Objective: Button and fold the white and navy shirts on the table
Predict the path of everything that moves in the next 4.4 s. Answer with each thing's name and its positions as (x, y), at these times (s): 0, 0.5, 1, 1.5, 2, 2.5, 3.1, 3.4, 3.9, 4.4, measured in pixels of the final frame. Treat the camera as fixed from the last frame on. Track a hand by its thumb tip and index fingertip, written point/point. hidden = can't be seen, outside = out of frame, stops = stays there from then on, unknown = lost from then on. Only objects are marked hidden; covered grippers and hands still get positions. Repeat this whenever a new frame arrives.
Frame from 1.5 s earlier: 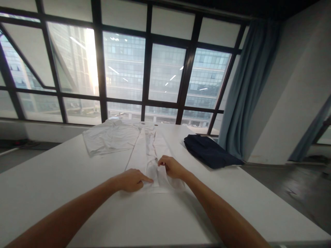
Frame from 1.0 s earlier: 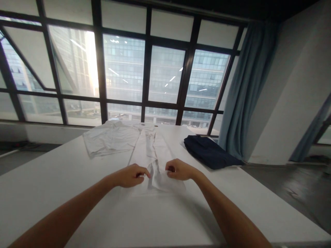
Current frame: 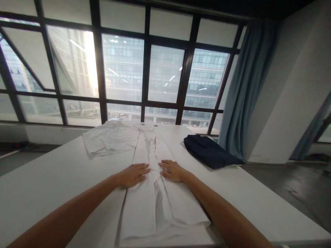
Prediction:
white shirt: (154, 169) (155, 169) (157, 168) (157, 169) (155, 178) (153, 176) (156, 174) (157, 172) (153, 168) (149, 170)
left hand: (146, 176)/(151, 170) (153, 174)/(151, 173) (155, 191)/(159, 184) (164, 194)/(160, 192) (148, 171)/(150, 169) (146, 149)/(150, 150) (150, 150)/(152, 147) (150, 149)/(151, 146) (146, 138)/(148, 138) (144, 139)/(144, 139)
right hand: (161, 173)/(159, 164) (161, 170)/(159, 167) (162, 171)/(160, 169) (162, 170)/(159, 168) (161, 169)/(163, 168) (162, 153)/(156, 152) (164, 149)/(163, 148) (162, 147)/(163, 143) (157, 139)/(155, 138) (151, 141)/(151, 141)

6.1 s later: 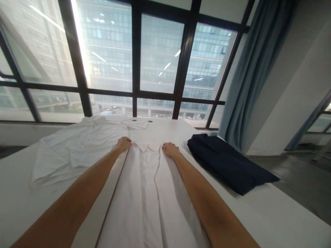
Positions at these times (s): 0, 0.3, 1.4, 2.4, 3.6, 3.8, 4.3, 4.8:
white shirt: (148, 191) (149, 190) (149, 187) (149, 192) (152, 182) (151, 172) (153, 190) (152, 188)
left hand: (130, 144)/(131, 142) (136, 145)/(137, 141) (138, 140)/(138, 138) (145, 153)/(141, 147) (144, 172)/(142, 160) (146, 162)/(144, 154) (152, 220)/(149, 188) (119, 208)/(132, 196)
right hand: (164, 146)/(164, 145) (164, 145)/(164, 142) (161, 137)/(161, 138) (153, 149)/(160, 145) (157, 166)/(161, 157) (157, 156)/(160, 154) (161, 207)/(160, 180) (182, 192)/(174, 181)

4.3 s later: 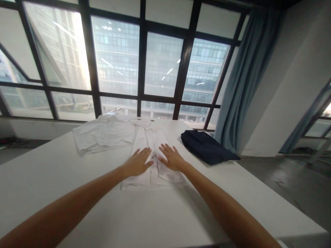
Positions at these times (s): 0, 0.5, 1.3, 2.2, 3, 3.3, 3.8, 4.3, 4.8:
white shirt: (154, 153) (153, 154) (156, 153) (149, 154) (150, 158) (149, 154) (152, 161) (148, 163) (151, 176)
left hand: (153, 164)/(152, 154) (135, 160)/(141, 158) (130, 146)/(131, 152) (132, 135)/(130, 139) (150, 170)/(149, 160) (148, 166)/(149, 157) (138, 162)/(140, 153) (155, 177)/(155, 165) (148, 184)/(153, 171)
right hand: (158, 160)/(158, 150) (171, 157)/(167, 152) (182, 148)/(177, 148) (164, 142)/(166, 140) (156, 162)/(154, 156) (155, 161)/(156, 154) (154, 165)/(157, 162) (163, 159)/(165, 152) (164, 156)/(164, 148)

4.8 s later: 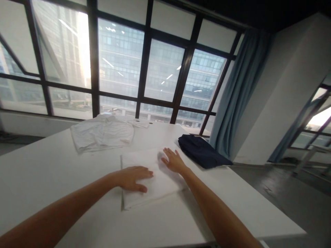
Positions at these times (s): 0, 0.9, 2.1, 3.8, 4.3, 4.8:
white shirt: (152, 176) (152, 160) (203, 147) (205, 150) stops
white button-up shirt: (103, 132) (103, 132) (103, 132) (130, 158) (137, 160) (135, 161)
left hand: (147, 184)/(152, 172) (135, 161)/(132, 164) (139, 168)/(142, 166) (123, 163)/(125, 159) (100, 170)/(110, 165) (123, 162)/(125, 157)
right hand: (162, 158)/(163, 151) (164, 158)/(172, 172) (211, 144)/(214, 143) (155, 163)/(152, 159) (173, 166)/(165, 163) (172, 161)/(169, 158)

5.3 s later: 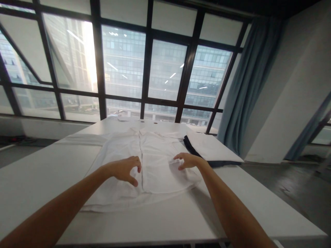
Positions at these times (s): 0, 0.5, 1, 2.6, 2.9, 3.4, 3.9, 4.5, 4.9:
left hand: (135, 188)/(139, 174) (137, 182)/(135, 182) (140, 188)/(136, 188) (140, 160)/(137, 160) (143, 156)/(139, 159) (144, 155)/(139, 161) (143, 155)/(140, 161) (142, 154)/(141, 157) (140, 159)/(142, 156)
right hand: (181, 171)/(174, 161) (161, 199)/(158, 185) (158, 180)/(156, 178) (145, 155)/(146, 159) (145, 156)/(145, 157) (145, 156)/(144, 158) (144, 157)/(144, 158) (145, 156)/(144, 160) (145, 160)/(145, 162)

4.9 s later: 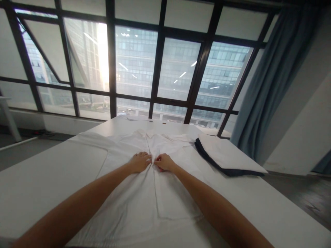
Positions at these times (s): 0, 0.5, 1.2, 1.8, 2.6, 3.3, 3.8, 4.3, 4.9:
left hand: (150, 161)/(152, 158) (148, 154)/(147, 155) (152, 151)/(148, 154) (152, 151)/(149, 155) (151, 151)/(150, 155) (149, 155)/(150, 150) (147, 148)/(147, 150) (152, 144)/(150, 147) (150, 143)/(149, 147)
right hand: (155, 163)/(156, 165) (153, 155)/(155, 156) (154, 152)/(152, 153) (154, 152)/(152, 152) (151, 152)/(152, 152) (154, 154)/(153, 153) (149, 147)/(152, 145) (153, 144)/(153, 146) (152, 143)/(151, 146)

